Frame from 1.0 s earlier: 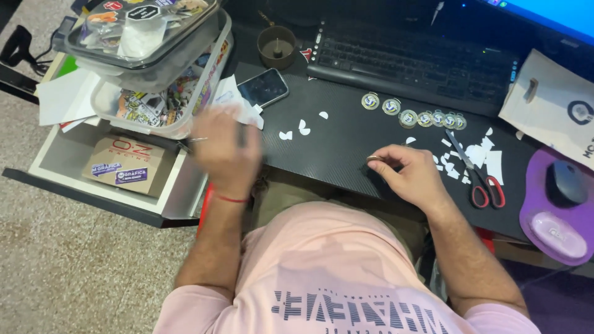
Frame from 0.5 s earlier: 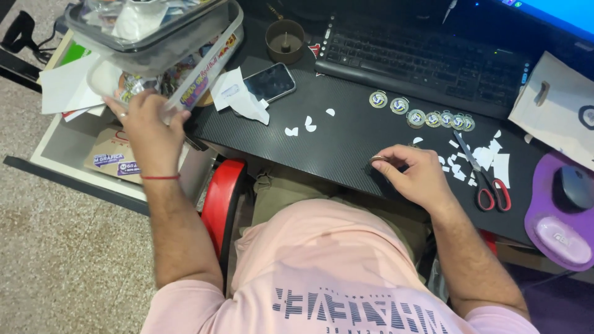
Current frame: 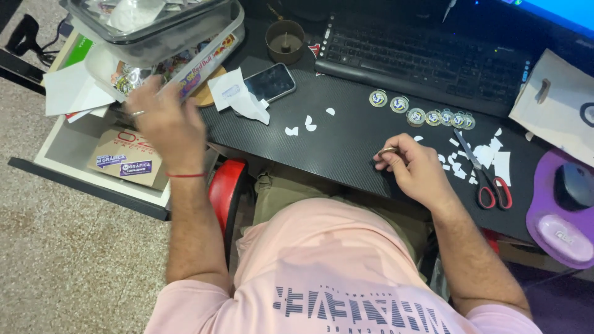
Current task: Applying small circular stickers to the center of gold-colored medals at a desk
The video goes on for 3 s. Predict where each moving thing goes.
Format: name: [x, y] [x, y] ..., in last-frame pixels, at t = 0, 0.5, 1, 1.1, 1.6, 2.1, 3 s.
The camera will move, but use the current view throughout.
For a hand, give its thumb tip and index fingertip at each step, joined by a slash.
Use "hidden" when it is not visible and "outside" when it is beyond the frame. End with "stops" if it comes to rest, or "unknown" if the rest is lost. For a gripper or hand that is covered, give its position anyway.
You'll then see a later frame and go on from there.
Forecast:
stacked clear plastic sticker containers: [160, 45] [175, 44] stops
red and black scissors: [484, 176] [484, 176] [484, 176] [484, 176] [482, 162] [533, 179] [535, 194]
gold medal: [388, 150] [410, 152] [510, 137] [511, 148] [502, 173] [550, 184] hidden
gold medal with sticker: hidden hidden [414, 149] [414, 149] [419, 145] [339, 131] [323, 115]
few white sticker backing scraps: [304, 126] [304, 126] [362, 118] [391, 129] [385, 140] [385, 140] [454, 135]
left hand: [193, 103]/[178, 87] [335, 140]/[341, 127] [378, 157]/[365, 120] [405, 172]/[393, 131] [428, 193]/[428, 161] [362, 173]/[351, 141] [445, 191]/[446, 143]
right hand: [383, 154]/[380, 156] [408, 153]/[406, 150] [511, 141]/[504, 138] [512, 150]/[508, 151] [477, 172]/[497, 169] [529, 185]/[548, 188] [499, 133]/[519, 124]

